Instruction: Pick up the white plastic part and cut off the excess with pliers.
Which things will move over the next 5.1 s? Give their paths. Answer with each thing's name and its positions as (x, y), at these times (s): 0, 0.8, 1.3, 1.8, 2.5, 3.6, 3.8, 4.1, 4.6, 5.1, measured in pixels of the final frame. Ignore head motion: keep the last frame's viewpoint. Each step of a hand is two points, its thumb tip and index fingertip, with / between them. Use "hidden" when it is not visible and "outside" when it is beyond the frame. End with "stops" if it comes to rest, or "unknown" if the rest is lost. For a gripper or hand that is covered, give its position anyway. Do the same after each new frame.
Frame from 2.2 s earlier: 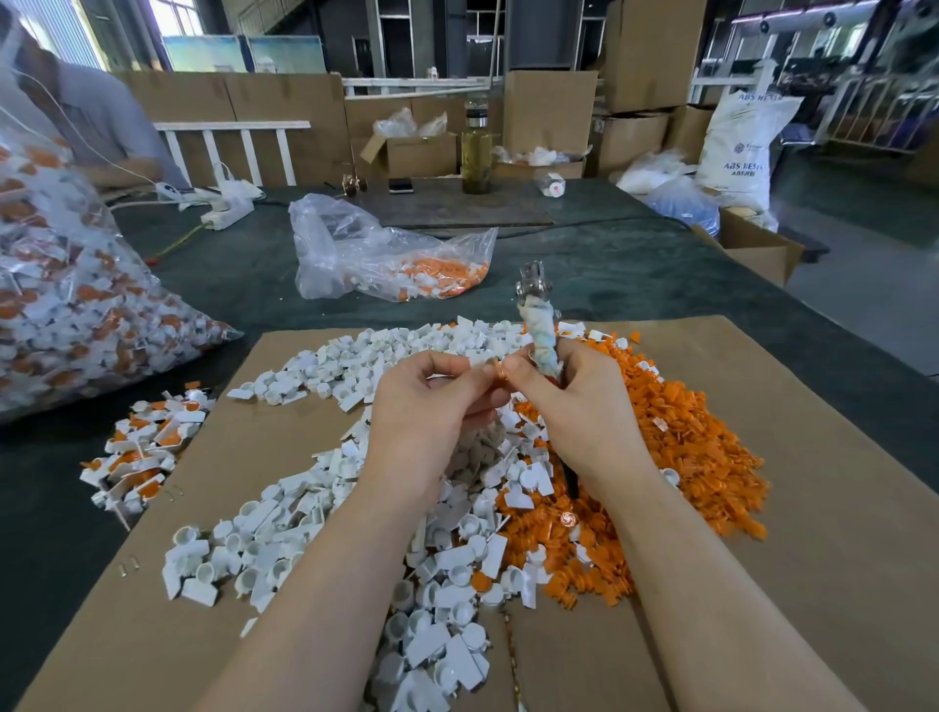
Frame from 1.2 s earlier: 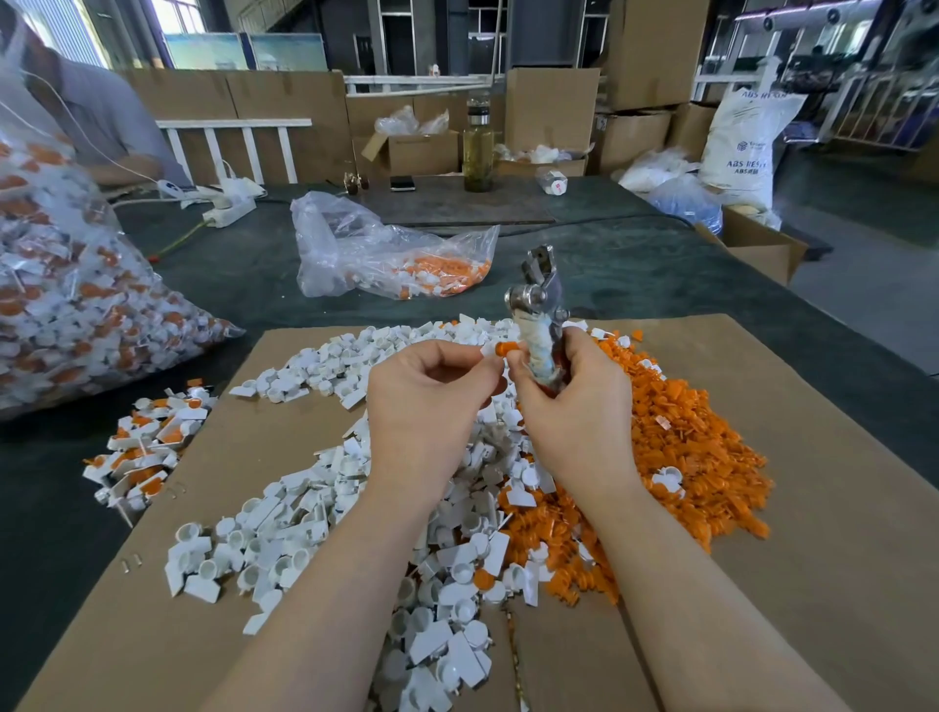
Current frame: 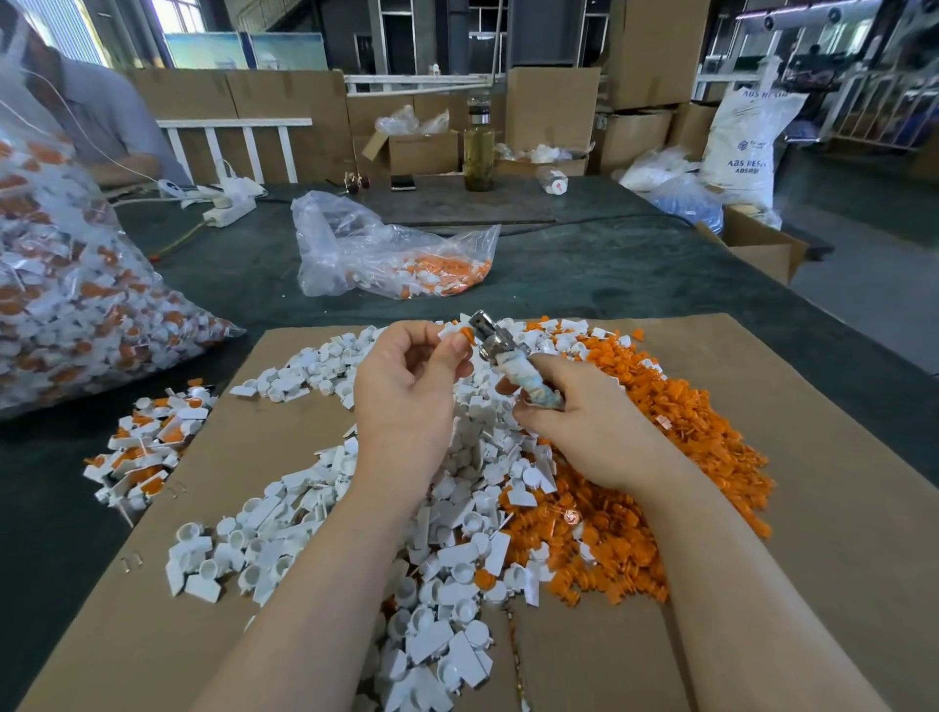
metal pliers with taped red handles: (519, 368) (510, 376) (564, 368) (560, 390) (545, 402) (565, 328) (558, 324) (560, 322) (559, 322) (549, 331)
small orange plastic part: hidden hidden hidden hidden hidden (534, 355) (522, 352) (527, 357) (515, 353) (508, 356)
right hand: (509, 404)/(509, 398) (510, 408)/(514, 418) (562, 387)/(579, 404) (560, 415)/(588, 428) (570, 428)/(580, 427) (522, 357)/(537, 351) (512, 355)/(525, 350) (521, 358)/(521, 348) (507, 358)/(519, 355) (508, 352)/(518, 354)

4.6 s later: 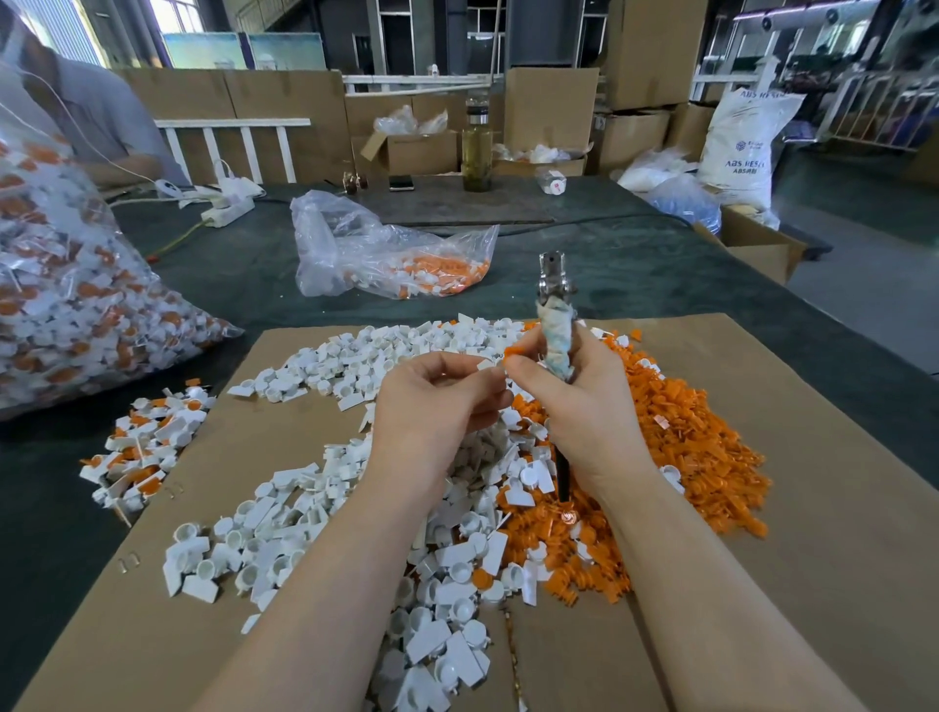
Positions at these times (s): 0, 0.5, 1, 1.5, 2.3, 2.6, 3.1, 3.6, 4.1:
metal pliers with taped red handles: (556, 323) (545, 332) (550, 335) (539, 338) (527, 368) (523, 375) (513, 377) (534, 361) (536, 365)
small white plastic part: (487, 364) (485, 359) (489, 351) (488, 351) (457, 337) (456, 338) (453, 337) (317, 355) hidden
small orange plastic part: (512, 354) (504, 357) (508, 348) (505, 350) (477, 337) (475, 338) (470, 339) (305, 348) hidden
left hand: (502, 372)/(491, 371) (495, 369)/(484, 367) (501, 361)/(496, 357) (500, 362)/(493, 357) (468, 342)/(466, 341) (470, 344)/(468, 340) (462, 345)/(462, 341) (315, 353)/(324, 352) (208, 404)/(219, 387)
right hand: (504, 359)/(516, 356) (505, 353)/(514, 354) (507, 349)/(527, 359) (503, 351)/(526, 363) (507, 413)/(501, 397) (503, 418)/(500, 403) (511, 416)/(519, 416) (528, 398)/(533, 399) (536, 399)/(549, 401)

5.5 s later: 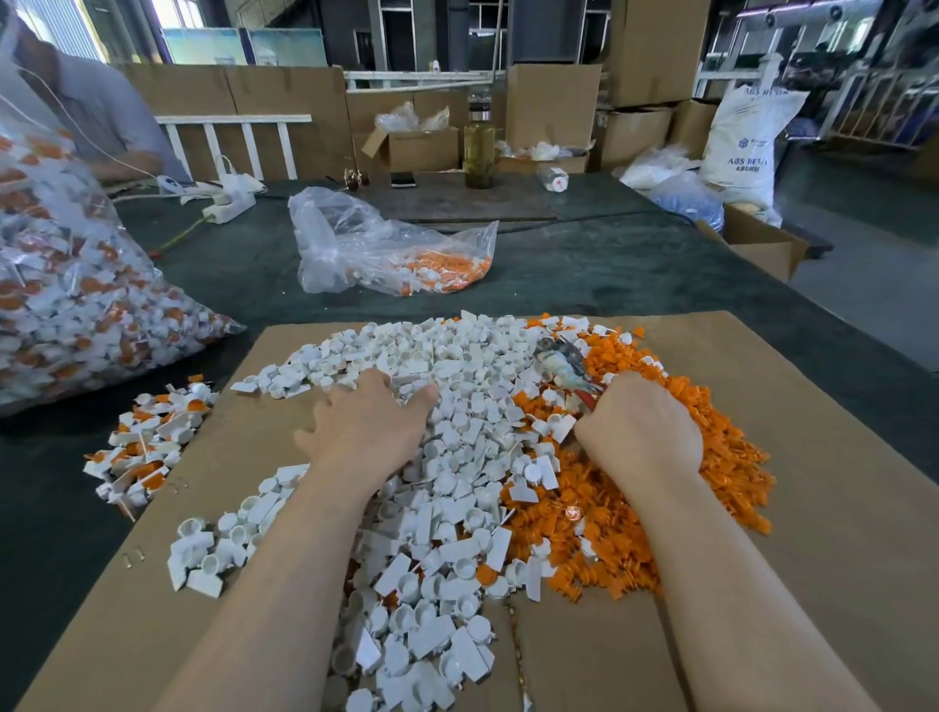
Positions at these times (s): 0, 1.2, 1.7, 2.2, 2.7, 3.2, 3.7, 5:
metal pliers with taped red handles: (569, 376) (550, 330) (547, 315) (546, 310) (537, 304) (529, 308) (539, 301) (518, 306)
small white plastic part: hidden (443, 372) (455, 355) (448, 348) (482, 359) (483, 362) (482, 357) (486, 351)
small orange plastic part: hidden hidden (523, 374) (514, 369) (503, 357) (504, 371) (501, 354) (503, 348)
left hand: (430, 379)/(386, 384) (463, 383)/(450, 352) (454, 358)/(449, 354) (460, 351)/(467, 334) (500, 366)/(484, 350) (483, 360)/(465, 341) (496, 367)/(485, 365) (504, 356)/(485, 359)
right hand: (595, 413)/(610, 401) (546, 385)/(549, 385) (531, 380)/(520, 372) (521, 378)/(504, 361) (508, 362)/(498, 356) (503, 367)/(499, 372) (504, 348)/(512, 349) (507, 355)/(507, 341)

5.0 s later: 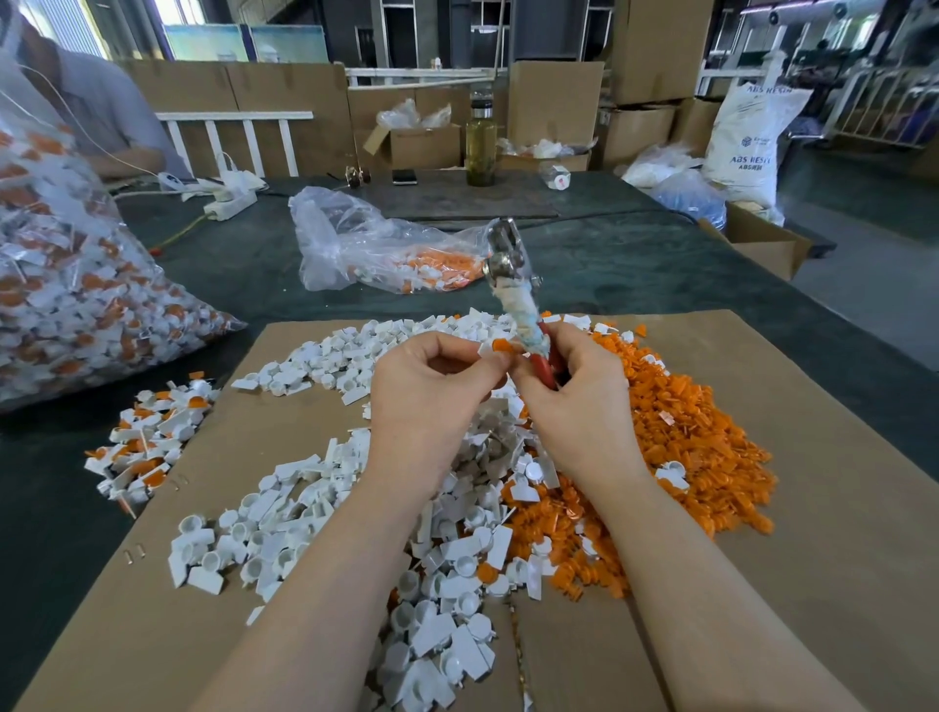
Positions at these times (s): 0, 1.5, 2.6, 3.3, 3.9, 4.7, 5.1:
metal pliers with taped red handles: (519, 304) (507, 320) (502, 369) (570, 332) (559, 378) (553, 381) (556, 352)
small white plastic part: (487, 349) (486, 359) (432, 323) hidden hidden hidden hidden
small orange plastic part: (505, 346) (502, 359) (444, 327) hidden hidden hidden hidden
left hand: (505, 354)/(487, 357) (492, 357)/(483, 365) (437, 336)/(439, 335) (220, 407)/(234, 396) (297, 356)/(294, 357) (377, 404)/(359, 393) (388, 377)/(395, 340)
right hand: (508, 353)/(509, 339) (498, 362)/(506, 352) (509, 413)/(505, 410) (579, 368)/(584, 387) (579, 407)/(596, 411) (574, 411)/(588, 416) (569, 389)/(583, 398)

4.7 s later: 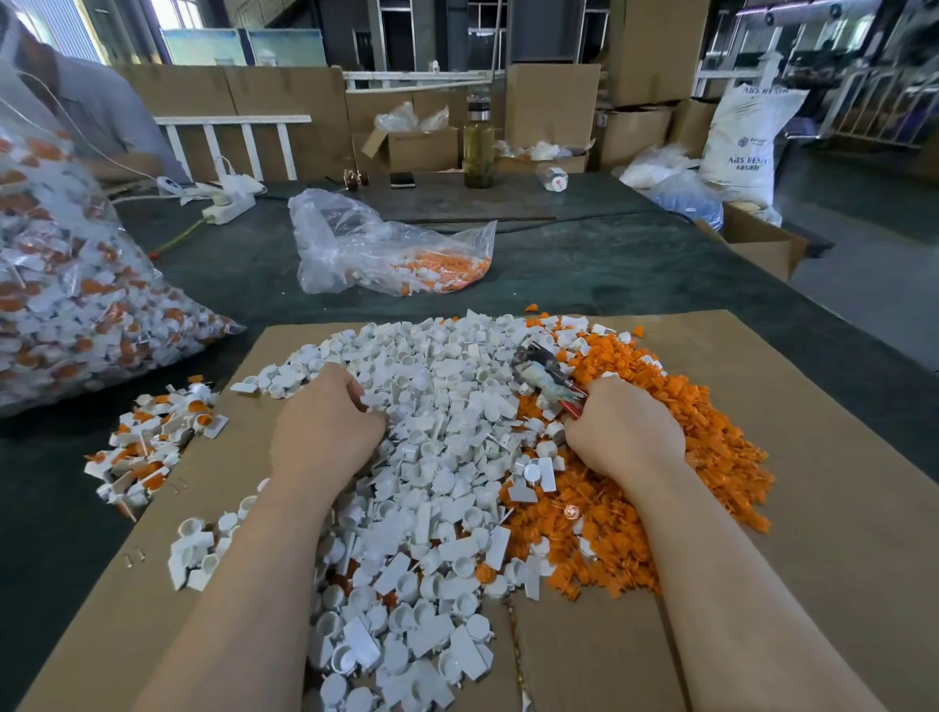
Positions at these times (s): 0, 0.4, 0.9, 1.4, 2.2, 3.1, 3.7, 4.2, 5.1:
metal pliers with taped red handles: (550, 383) (554, 354) (533, 313) (523, 315) (540, 299) (529, 308) (515, 311) (542, 324) (506, 370)
small white plastic part: hidden (379, 367) (474, 363) (475, 363) (474, 356) (488, 349) (487, 351) (454, 340) (432, 330)
small orange plastic part: hidden hidden (514, 368) (500, 366) (511, 358) (506, 346) (502, 349) (471, 339) (446, 332)
left hand: (375, 407)/(357, 396) (386, 380)/(392, 343) (497, 372)/(487, 361) (495, 369)/(487, 363) (492, 359)/(483, 353) (497, 357)/(492, 353) (497, 353)/(490, 353) (462, 339)/(457, 341) (438, 334)/(443, 334)
right hand: (572, 413)/(586, 418) (567, 391)/(581, 400) (515, 379)/(521, 378) (498, 364)/(508, 379) (509, 350)/(512, 355) (507, 345)/(524, 339) (505, 351)/(510, 339) (523, 391)/(515, 380) (522, 422)/(510, 429)

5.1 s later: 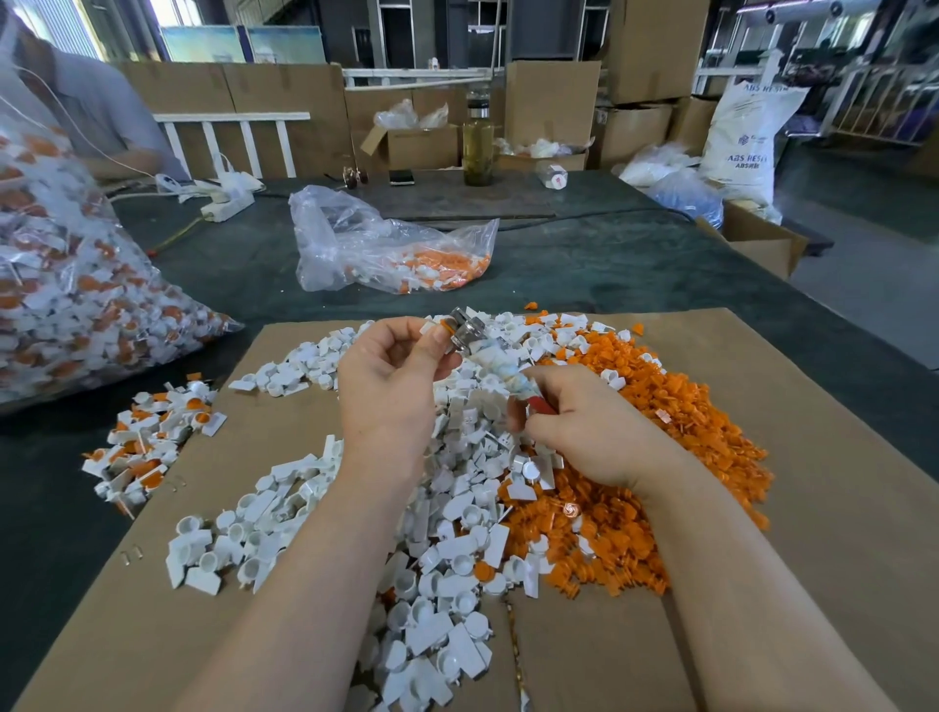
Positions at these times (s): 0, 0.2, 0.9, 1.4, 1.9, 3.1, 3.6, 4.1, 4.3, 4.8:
metal pliers with taped red handles: (506, 367) (499, 361) (569, 358) (558, 387) (547, 391) (548, 391) (551, 349) (551, 317) (555, 350) (538, 387)
small white plastic part: (431, 326) (433, 322) (295, 386) (216, 422) stops
small orange plastic part: (446, 327) (447, 322) (289, 377) (198, 409) stops
small white plastic part: hidden hidden hidden hidden hidden (369, 360) (449, 349) (473, 350) stops
right hand: (522, 419)/(510, 426) (514, 416)/(506, 417) (580, 397)/(599, 410) (573, 416)/(595, 421) (565, 424)/(587, 425) (560, 426)/(583, 428) (558, 386)/(572, 400) (545, 374)/(551, 382) (564, 384)/(579, 403) (556, 415)/(573, 420)

